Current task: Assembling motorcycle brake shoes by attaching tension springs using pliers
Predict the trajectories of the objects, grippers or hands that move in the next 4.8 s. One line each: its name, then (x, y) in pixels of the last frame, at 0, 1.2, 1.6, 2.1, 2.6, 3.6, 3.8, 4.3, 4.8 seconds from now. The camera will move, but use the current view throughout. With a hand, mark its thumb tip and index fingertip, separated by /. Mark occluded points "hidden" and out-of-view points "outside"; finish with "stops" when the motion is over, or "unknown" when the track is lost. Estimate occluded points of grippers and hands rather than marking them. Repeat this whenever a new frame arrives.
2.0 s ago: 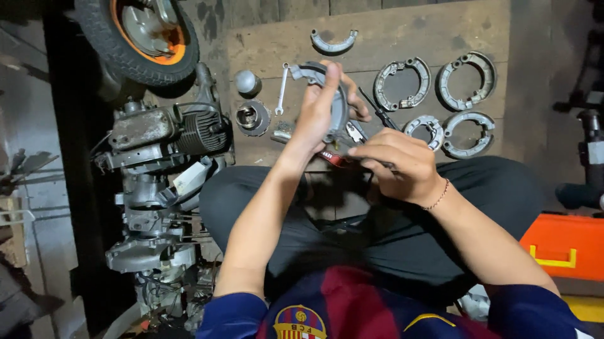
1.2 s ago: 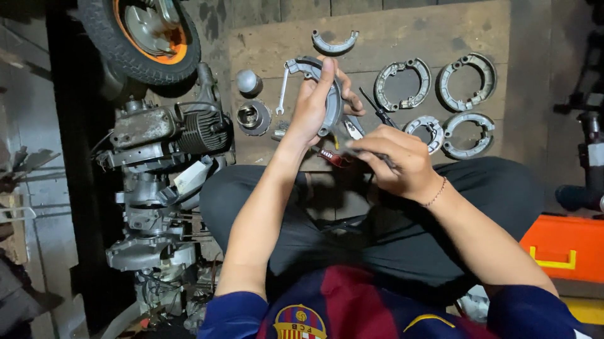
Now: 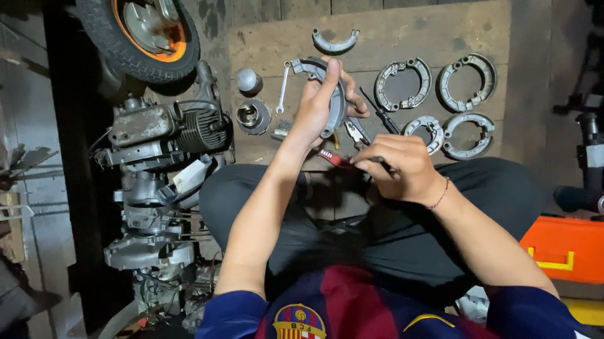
curved grey metal brake shoe: (334, 89) (336, 90) (335, 90) (335, 89) (337, 91) (341, 95) (344, 102) (348, 109) (354, 120)
left hand: (333, 65)/(346, 75) (333, 66)/(348, 76) (333, 68)/(346, 72) (336, 69)/(342, 73) (338, 70)/(344, 74) (343, 74)/(350, 78) (350, 77)/(356, 77) (363, 82)/(362, 108) (371, 94)/(361, 135)

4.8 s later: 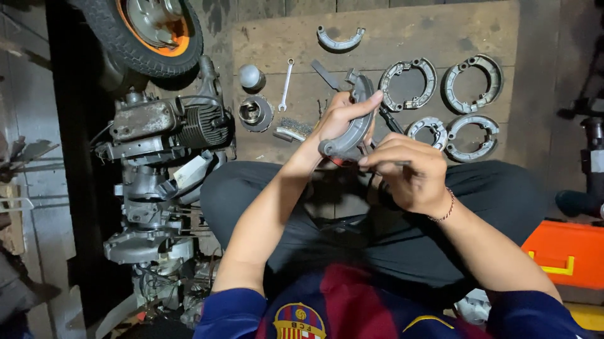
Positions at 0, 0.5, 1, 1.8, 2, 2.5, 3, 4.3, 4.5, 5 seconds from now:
curved grey metal brake shoe: (360, 119) (362, 120) (366, 122) (370, 130) (371, 129) (367, 127) (367, 126) (357, 115) stops
small dark wire brush: (377, 163) (373, 164) (372, 162) (369, 158) (366, 161) (365, 169) (366, 170) (376, 173) (367, 178) (360, 190)
left hand: (378, 92)/(367, 133) (381, 97)/(366, 129) (384, 101)/(371, 124) (394, 118)/(379, 132) (392, 118)/(380, 130) (391, 115)/(380, 129) (387, 108)/(375, 129) (371, 89)/(362, 120) (368, 85)/(360, 118) (367, 86)/(360, 118)
right hand: (375, 159)/(363, 159) (372, 160)/(360, 158) (373, 157)/(356, 155) (367, 157)/(352, 162) (367, 157)/(352, 161) (362, 163)/(351, 163) (371, 163)/(351, 165) (381, 161)/(361, 167) (371, 174)/(357, 179) (366, 176)/(351, 182)

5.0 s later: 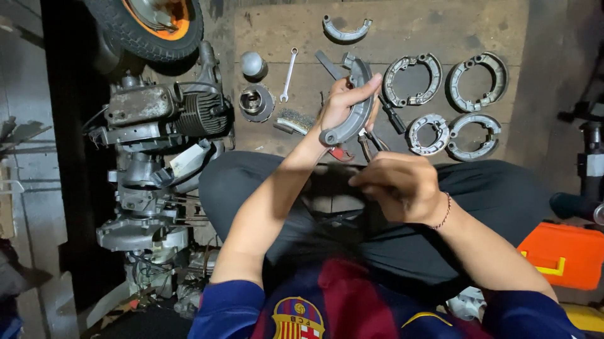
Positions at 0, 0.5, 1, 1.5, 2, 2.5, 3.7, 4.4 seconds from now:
small dark wire brush: (366, 185) (378, 159) (384, 154) (392, 143) (377, 167) (388, 144) (415, 117) (455, 105)
left hand: (377, 77)/(367, 110) (378, 75)/(366, 110) (381, 76)/(367, 117) (381, 73)/(369, 109) (381, 74)/(367, 111) (381, 75)/(369, 109) (376, 67)/(369, 88) (382, 78)/(392, 91)
right hand: (373, 170)/(357, 176) (386, 155)/(367, 154) (384, 156)/(367, 156) (393, 153)/(375, 145) (381, 157)/(367, 161) (393, 148)/(375, 146) (428, 113)/(410, 109) (462, 116)/(456, 92)

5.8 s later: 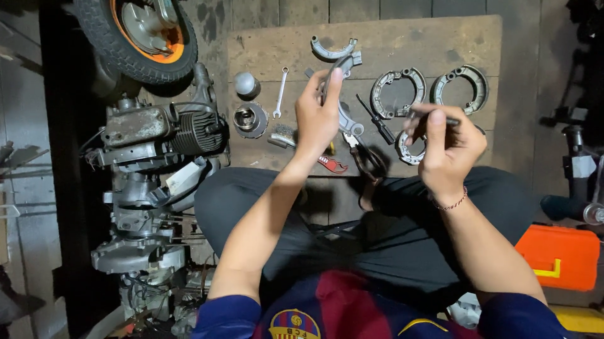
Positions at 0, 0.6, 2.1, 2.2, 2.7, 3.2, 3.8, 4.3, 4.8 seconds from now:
curved grey metal brake shoe: (333, 91) (331, 91) (346, 93) (337, 91) (353, 97) (343, 106) (353, 77) (327, 74) (327, 76)
small dark wire brush: (428, 116) (402, 132) (446, 87) (449, 91) (413, 116) (457, 97) (466, 58) (429, 65) (421, 87)
left hand: (339, 72)/(337, 74) (337, 73)/(334, 70) (353, 87)/(350, 71) (354, 87)/(348, 72) (359, 93)/(355, 79) (353, 105)/(351, 93) (368, 74)/(359, 52) (341, 65)/(334, 49) (342, 73)/(335, 54)
right hand: (432, 112)/(409, 115) (404, 126)/(388, 119) (447, 83)/(436, 80) (438, 95)/(423, 90) (418, 106)/(409, 99) (463, 92)/(447, 87) (464, 54)/(457, 49) (434, 50)/(421, 54) (422, 79)/(412, 77)

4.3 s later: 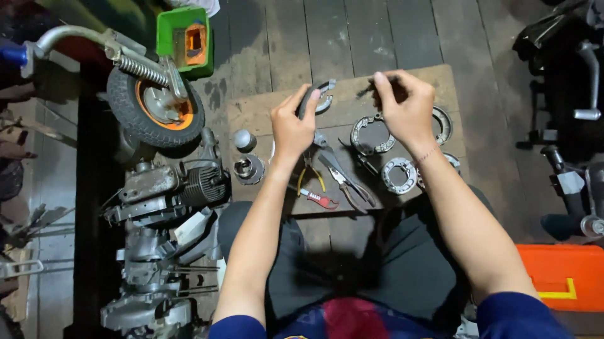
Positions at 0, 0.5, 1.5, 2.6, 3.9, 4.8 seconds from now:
curved grey metal brake shoe: (309, 100) (309, 101) (304, 102) (306, 113) (329, 136) (292, 110)
small dark wire brush: (382, 85) (376, 97) (373, 94) (378, 95) (384, 92) (365, 114)
left hand: (318, 91)/(312, 82) (319, 97)/(313, 86) (311, 99)/(305, 91) (308, 103)/(313, 103) (321, 106)/(339, 125) (291, 88)/(300, 103)
right hand: (383, 74)/(375, 78) (376, 91)/(369, 90) (365, 96)/(362, 93) (371, 91)/(367, 89) (381, 87)/(375, 90) (356, 115)/(350, 120)

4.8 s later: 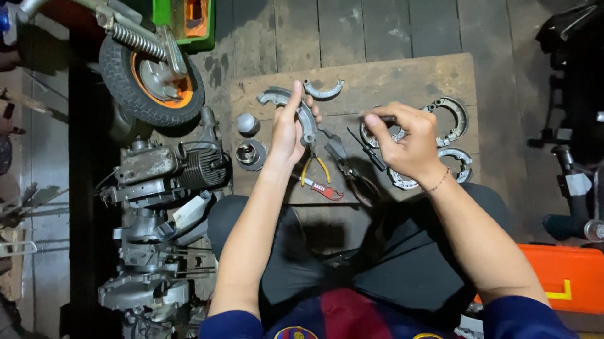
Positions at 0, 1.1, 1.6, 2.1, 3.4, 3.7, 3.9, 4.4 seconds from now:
small dark wire brush: (377, 118) (344, 164) stops
left hand: (295, 82)/(305, 99) (296, 89)/(296, 96) (298, 90)/(299, 97) (298, 90)/(300, 97) (302, 92)/(304, 97) stops
right hand: (367, 118)/(360, 123) (335, 160)/(330, 160) stops

